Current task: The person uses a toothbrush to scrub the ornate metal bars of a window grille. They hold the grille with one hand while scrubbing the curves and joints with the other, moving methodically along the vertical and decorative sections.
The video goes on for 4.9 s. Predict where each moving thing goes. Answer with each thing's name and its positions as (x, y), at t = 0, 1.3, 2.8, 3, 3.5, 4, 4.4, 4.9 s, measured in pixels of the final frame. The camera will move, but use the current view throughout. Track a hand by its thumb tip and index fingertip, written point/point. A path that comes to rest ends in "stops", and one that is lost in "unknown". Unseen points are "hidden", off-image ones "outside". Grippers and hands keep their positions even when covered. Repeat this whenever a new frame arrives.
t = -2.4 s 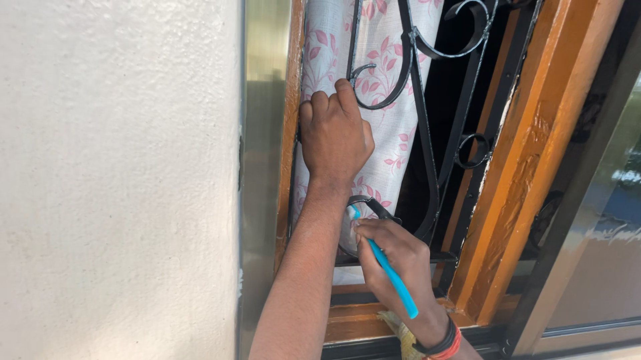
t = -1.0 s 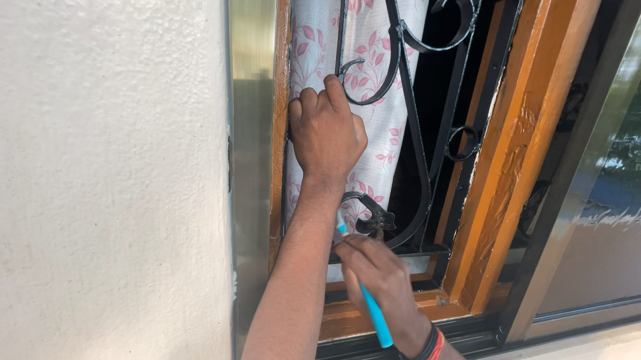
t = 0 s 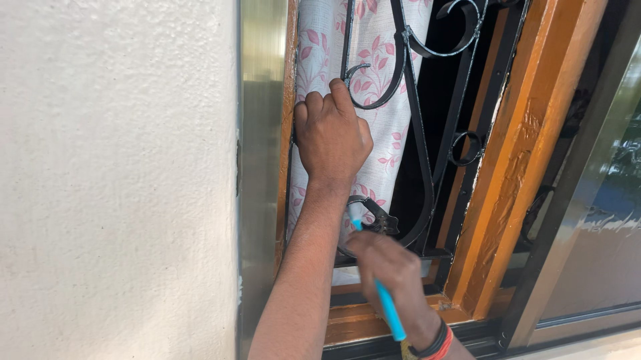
turquoise toothbrush: (377, 275) (374, 292) (391, 261) (390, 262) (401, 253) (381, 262) (374, 264) (374, 268)
right hand: (364, 248)/(352, 241) (362, 292)/(364, 282) (375, 244)/(359, 238) (380, 238)/(365, 233) (384, 233)/(371, 228) (374, 252)/(366, 243) (366, 257)/(360, 250) (367, 253)/(360, 249)

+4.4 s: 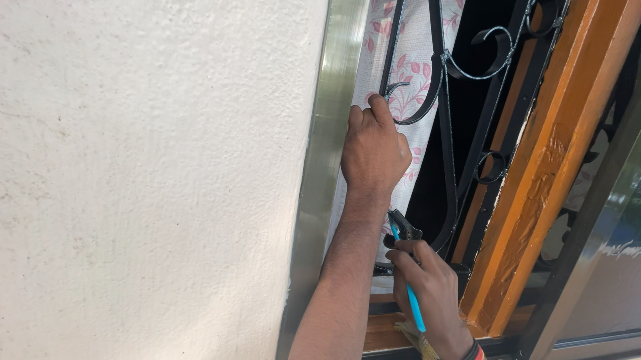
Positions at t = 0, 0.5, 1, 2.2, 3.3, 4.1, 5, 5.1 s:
turquoise toothbrush: (407, 275) (407, 279) (411, 274) (425, 284) (429, 279) (455, 277) (475, 271) (465, 270)
right hand: (398, 268)/(393, 261) (400, 264)/(394, 259) (404, 267)/(397, 259) (415, 271)/(411, 268) (429, 266)/(418, 262) (443, 272)/(434, 266) (467, 267)/(459, 262) (460, 266)/(453, 262)

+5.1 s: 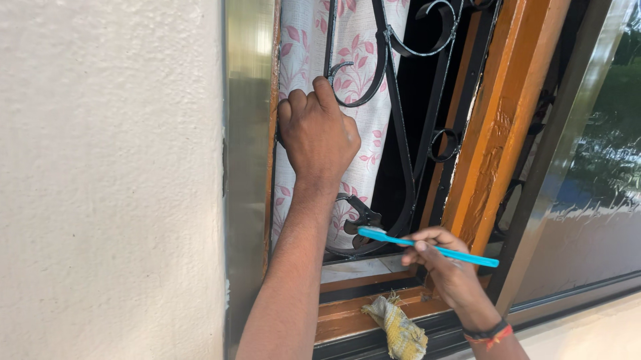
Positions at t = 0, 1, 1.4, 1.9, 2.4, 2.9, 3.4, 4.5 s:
turquoise toothbrush: (428, 248) (410, 245) (414, 231) (425, 224) (442, 257) (393, 283) (410, 264) (398, 252)
right hand: (423, 245)/(416, 241) (414, 237)/(408, 237) (417, 226)/(411, 227) (422, 225)/(416, 227) (438, 249)/(422, 242) (398, 319)/(377, 283) (411, 282)/(409, 252) (398, 257)/(398, 248)

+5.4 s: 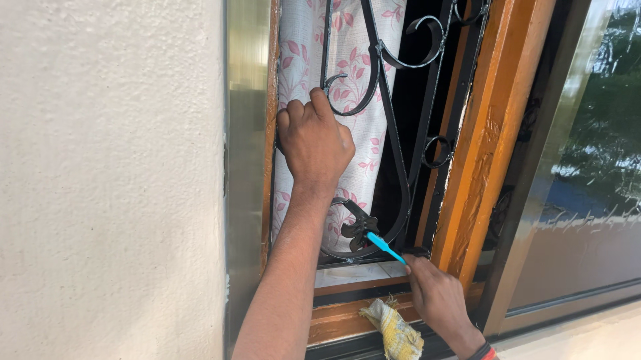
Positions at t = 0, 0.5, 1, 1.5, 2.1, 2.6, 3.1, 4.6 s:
turquoise toothbrush: (406, 263) (404, 257) (407, 249) (383, 260) (392, 257) (395, 230) (405, 259) (380, 245)
right hand: (410, 272)/(408, 259) (411, 268)/(406, 258) (413, 267)/(407, 253) (398, 264)/(390, 250) (399, 258)/(395, 245) (403, 235)/(395, 233) (407, 252)/(394, 264) (377, 250)/(370, 254)

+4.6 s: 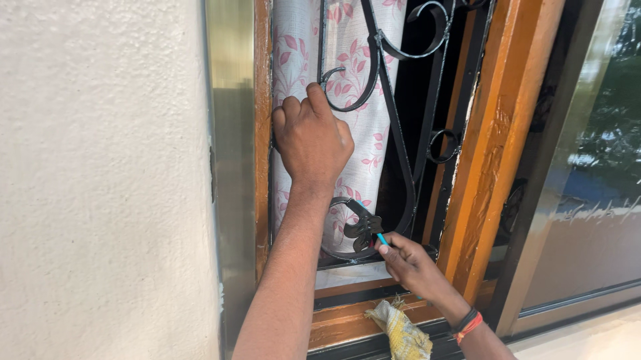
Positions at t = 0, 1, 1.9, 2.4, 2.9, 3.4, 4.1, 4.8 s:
turquoise toothbrush: (386, 244) (405, 219) (390, 209) (423, 235) (415, 230) (423, 245) (411, 258) (426, 250)
right hand: (382, 249)/(375, 253) (404, 231)/(395, 216) (382, 216)/(375, 202) (419, 245)/(411, 232) (408, 240)/(403, 227) (421, 254)/(415, 241) (414, 273)/(416, 262) (437, 245)/(437, 239)

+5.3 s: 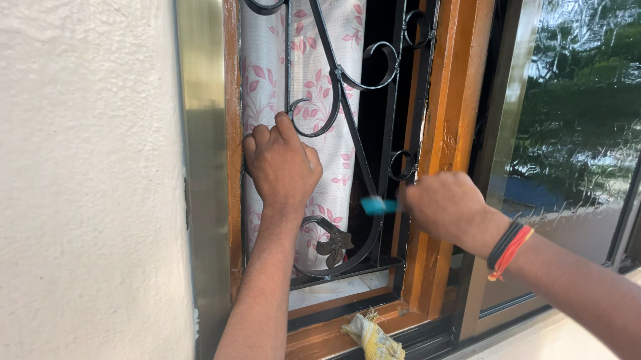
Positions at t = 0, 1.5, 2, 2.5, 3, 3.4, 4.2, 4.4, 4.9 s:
turquoise toothbrush: (405, 206) (395, 111) (424, 104) (404, 111) (363, 157) (352, 128) (335, 174) (331, 158) (323, 152)
right hand: (415, 209)/(414, 206) (403, 122)/(407, 120) (430, 111)/(432, 107) (411, 120)/(418, 120) (362, 171)/(366, 143) (350, 149)/(359, 110) (338, 163)/(319, 156) (333, 148)/(317, 140) (321, 140)/(310, 123)

